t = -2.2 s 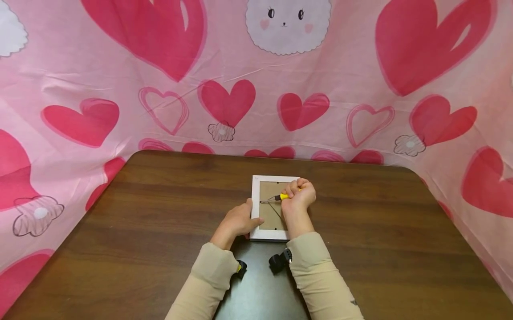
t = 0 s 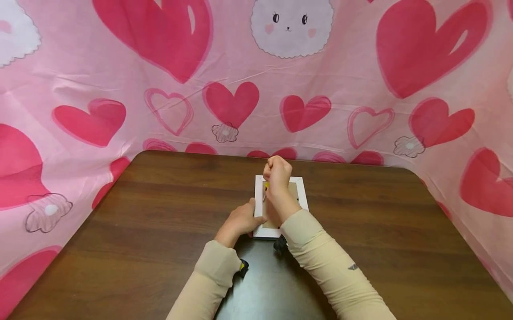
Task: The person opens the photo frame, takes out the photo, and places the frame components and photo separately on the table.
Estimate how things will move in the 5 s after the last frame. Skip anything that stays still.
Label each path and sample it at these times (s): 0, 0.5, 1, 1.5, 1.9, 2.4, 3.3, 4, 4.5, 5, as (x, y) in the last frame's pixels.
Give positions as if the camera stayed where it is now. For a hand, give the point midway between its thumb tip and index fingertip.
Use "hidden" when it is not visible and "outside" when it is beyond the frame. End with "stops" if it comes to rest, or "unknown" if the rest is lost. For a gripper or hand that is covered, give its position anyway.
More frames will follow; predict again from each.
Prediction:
white photo frame: (281, 207) (282, 209) (285, 212) (286, 211) (284, 209) (283, 204) (287, 203) (289, 202) (292, 203) (293, 204)
yellow and black screwdriver: (266, 186) (284, 174) (314, 163) (309, 171) (305, 174) (309, 172) (320, 176) (327, 182) (331, 188) (336, 196)
left hand: (262, 218) (260, 226) (258, 231) (262, 234) (262, 233) (259, 226) (259, 213) (258, 207) (258, 204) (258, 198)
right hand: (271, 166) (283, 150) (303, 145) (303, 174) (301, 180) (304, 179) (315, 183) (325, 188) (330, 196) (335, 204)

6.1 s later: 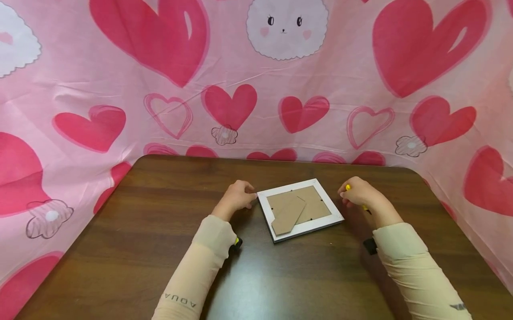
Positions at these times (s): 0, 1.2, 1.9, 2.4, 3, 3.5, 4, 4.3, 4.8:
yellow and black screwdriver: (356, 197) (339, 193) (337, 194) (339, 196) (329, 191) (333, 196) (335, 199) (340, 183) (320, 177)
left hand: (256, 196) (267, 220) (267, 219) (266, 217) (265, 215) (265, 213) (264, 209) (261, 202) (265, 207)
right hand: (342, 197) (324, 191) (324, 191) (326, 194) (330, 200) (335, 206) (336, 210) (328, 186) (318, 150)

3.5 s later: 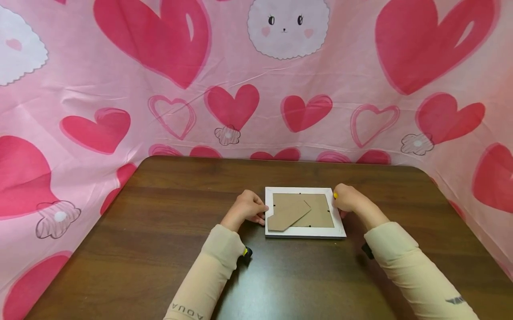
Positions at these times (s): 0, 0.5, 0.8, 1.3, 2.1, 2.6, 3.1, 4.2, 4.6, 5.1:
yellow and black screwdriver: (337, 196) (338, 199) (343, 182) (323, 177) (304, 190) (304, 194) (299, 195) (296, 196) (292, 193) (293, 193)
left hand: (268, 213) (267, 209) (264, 202) (268, 207) (268, 212) stops
right hand: (339, 206) (340, 209) (331, 185) (320, 149) (322, 167) (329, 181) (322, 183) (318, 187) (312, 179) (313, 179)

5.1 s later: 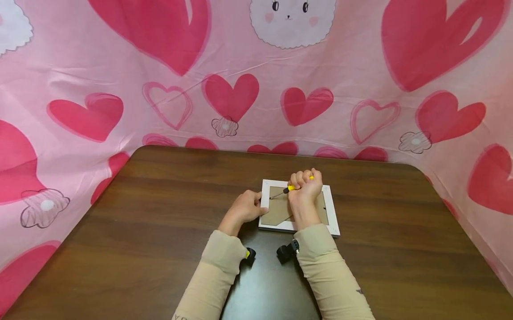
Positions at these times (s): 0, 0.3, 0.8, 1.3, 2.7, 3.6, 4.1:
yellow and black screwdriver: (291, 188) (287, 187) (284, 186) (281, 184) (272, 182) (281, 182) (294, 173)
right hand: (312, 174) (307, 171) (302, 170) (295, 167) (278, 164) (294, 162) (306, 150)

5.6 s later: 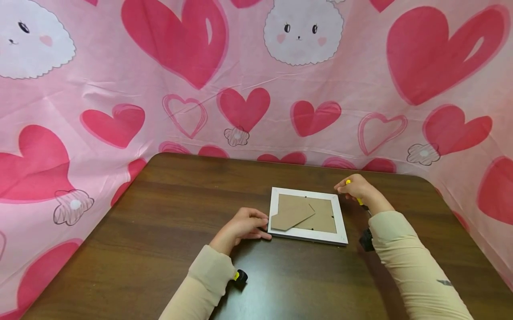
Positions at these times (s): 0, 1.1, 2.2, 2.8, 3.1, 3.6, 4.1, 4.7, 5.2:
yellow and black screwdriver: (358, 199) (355, 202) (360, 209) (367, 215) (371, 220) (376, 227) (377, 230) stops
left hand: (269, 223) (270, 222) (267, 215) (267, 211) (267, 207) (268, 203) (269, 199) (270, 196) (266, 196)
right hand: (339, 190) (337, 199) (340, 206) (345, 212) (348, 218) (350, 228) (351, 232) (351, 237) (351, 233)

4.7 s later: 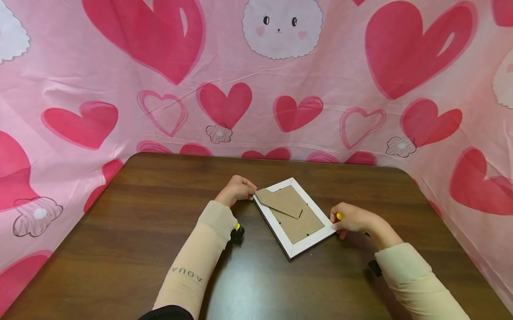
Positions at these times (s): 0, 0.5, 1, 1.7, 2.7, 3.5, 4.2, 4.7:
yellow and black screwdriver: (356, 228) (359, 225) (342, 195) (323, 197) (329, 202) (334, 208) (337, 212) (344, 201)
left hand: (255, 193) (251, 194) (259, 220) (268, 225) (265, 219) (265, 216) stops
right hand: (335, 231) (335, 227) (320, 190) (306, 196) (310, 202) (313, 206) (315, 208) (323, 186)

